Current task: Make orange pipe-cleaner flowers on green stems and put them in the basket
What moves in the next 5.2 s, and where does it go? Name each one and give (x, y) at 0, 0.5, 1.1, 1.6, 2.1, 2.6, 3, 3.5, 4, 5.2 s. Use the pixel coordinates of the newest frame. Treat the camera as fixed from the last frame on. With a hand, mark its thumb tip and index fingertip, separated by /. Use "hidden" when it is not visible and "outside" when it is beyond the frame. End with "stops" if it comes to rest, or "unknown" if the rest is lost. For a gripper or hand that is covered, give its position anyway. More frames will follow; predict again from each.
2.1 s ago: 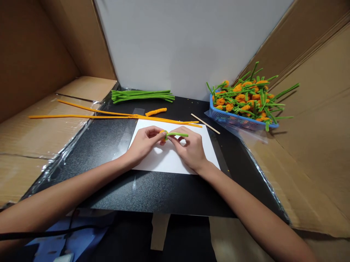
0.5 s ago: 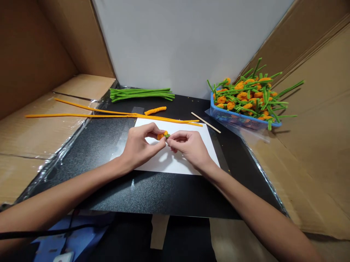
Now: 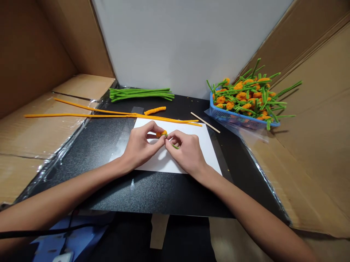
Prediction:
orange pipe-cleaner flower with green stem: (165, 135) (164, 137) (167, 134) (167, 134) (168, 140) (169, 139) (168, 141) (167, 144) stops
left hand: (166, 137)/(164, 136) (166, 137)/(162, 138) (171, 141)/(172, 130) (168, 137)/(173, 132) (169, 138)/(170, 134) (167, 136)/(167, 134) (167, 140)/(167, 133) (164, 141)/(167, 129) (163, 137)/(163, 127) (169, 137)/(165, 137)
right hand: (167, 140)/(165, 142) (166, 144)/(164, 148) (170, 137)/(169, 145) (170, 140)/(169, 146) (172, 134)/(170, 136) (168, 136)/(171, 138) (168, 138)/(172, 138) (169, 141)/(163, 137) (168, 138)/(168, 142) (169, 138)/(168, 141)

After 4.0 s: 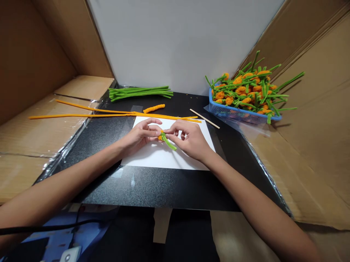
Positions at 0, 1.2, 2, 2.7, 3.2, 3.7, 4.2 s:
orange pipe-cleaner flower with green stem: (164, 138) (163, 140) (164, 135) (163, 136) (162, 137) (165, 132) (163, 129)
left hand: (162, 134)/(161, 124) (167, 134)/(163, 134) (166, 129)/(161, 130) (163, 128)/(161, 129) stops
right hand: (166, 135)/(166, 138) (167, 134)/(166, 138) (166, 132)/(167, 134) (164, 133)/(165, 137) (158, 134)/(164, 141) (161, 131)/(165, 135) (165, 133)/(164, 129)

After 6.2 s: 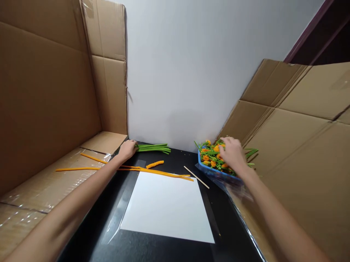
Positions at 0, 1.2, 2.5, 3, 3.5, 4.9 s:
small bunch of green pipe cleaners: hidden (141, 118) (152, 152) (150, 144) (150, 144) (192, 176)
left hand: (137, 147)/(138, 147) (135, 128)/(137, 128) (143, 152)/(142, 150) (143, 146)/(141, 148) (145, 147)/(141, 148) (195, 184)/(190, 192)
right hand: (220, 145)/(221, 139) (172, 184)/(168, 182) (173, 187)/(168, 186) (173, 187)/(168, 186) (173, 187)/(168, 187) (189, 168)/(183, 171)

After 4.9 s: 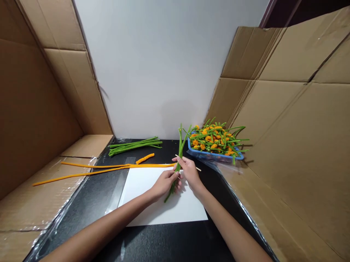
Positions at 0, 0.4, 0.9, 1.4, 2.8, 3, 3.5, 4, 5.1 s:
coiled orange pipe cleaner: (145, 158) (145, 158) (145, 158) (145, 158) (150, 172) (150, 172) (149, 169) (154, 177) (159, 180)
single green pipe cleaner: hidden hidden hidden hidden (174, 183) (176, 172) (173, 167) (169, 177) (165, 181)
small bunch of green pipe cleaners: (178, 163) (174, 165) (168, 167) (178, 144) (173, 157) stops
left hand: (183, 170)/(181, 178) (167, 158)/(165, 158) (135, 139)/(139, 141) (133, 142)/(136, 146) (148, 175)/(150, 176) (148, 174)/(150, 175) (148, 172)/(146, 175) (152, 179)/(153, 180) (152, 183)/(152, 186)
right hand: (177, 156)/(173, 160) (170, 163)/(168, 170) (167, 167)/(167, 175) (179, 146)/(178, 147) (170, 188)/(166, 186) (172, 173)/(169, 176) (173, 169)/(171, 169) (167, 177)/(165, 179) (161, 181)/(159, 183)

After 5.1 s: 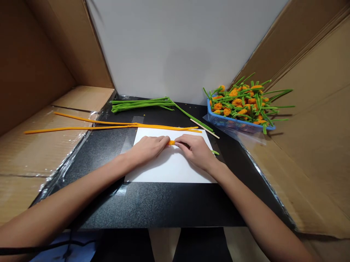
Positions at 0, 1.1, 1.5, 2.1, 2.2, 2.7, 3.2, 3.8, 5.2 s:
coiled orange pipe cleaner: (171, 143) (153, 124) (154, 131) (164, 142) (163, 142) (166, 145) (166, 147) (166, 144) (169, 143)
single green pipe cleaner: (179, 144) (172, 135) (170, 142) (175, 156) (176, 155) (177, 158) (180, 157) (182, 151) (179, 153)
left hand: (164, 145)/(163, 148) (161, 121)/(160, 124) (157, 132)/(158, 129) (163, 144)/(164, 148) (163, 144)/(163, 148) (164, 147)/(165, 149) (174, 144)/(174, 140) (173, 141)/(174, 136) (172, 143)/(174, 140)
right hand: (176, 143)/(173, 145) (174, 145)/(172, 136) (188, 127)/(188, 127) (184, 138)/(174, 137) (184, 138)/(175, 137) (182, 140)/(172, 141) (184, 137)/(175, 139) (186, 132)/(182, 136) (179, 137)/(175, 139)

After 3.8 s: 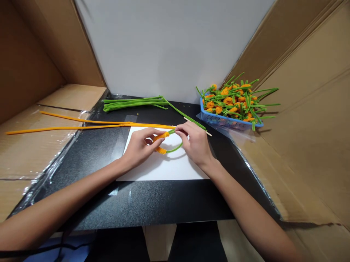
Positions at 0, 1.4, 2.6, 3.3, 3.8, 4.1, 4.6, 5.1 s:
coiled orange pipe cleaner: (159, 142) (161, 142) (162, 137) (161, 136) (159, 135) (172, 120) (160, 121) (156, 122)
single green pipe cleaner: (174, 149) (172, 151) (170, 147) (169, 147) (168, 146) (176, 120) (164, 121) (162, 122)
left hand: (165, 139)/(167, 135) (164, 141)/(167, 138) (162, 138)/(163, 134) (164, 138)/(161, 132) (161, 133)/(155, 137) (121, 104)/(116, 110) (165, 133)/(162, 130) (150, 121)/(149, 127)
right hand: (179, 130)/(174, 135) (172, 136)/(168, 137) (174, 135)/(172, 137) (174, 135)/(171, 136) (176, 134)/(173, 138) (197, 126)/(194, 131) (184, 126)/(180, 133) (182, 129)/(178, 134)

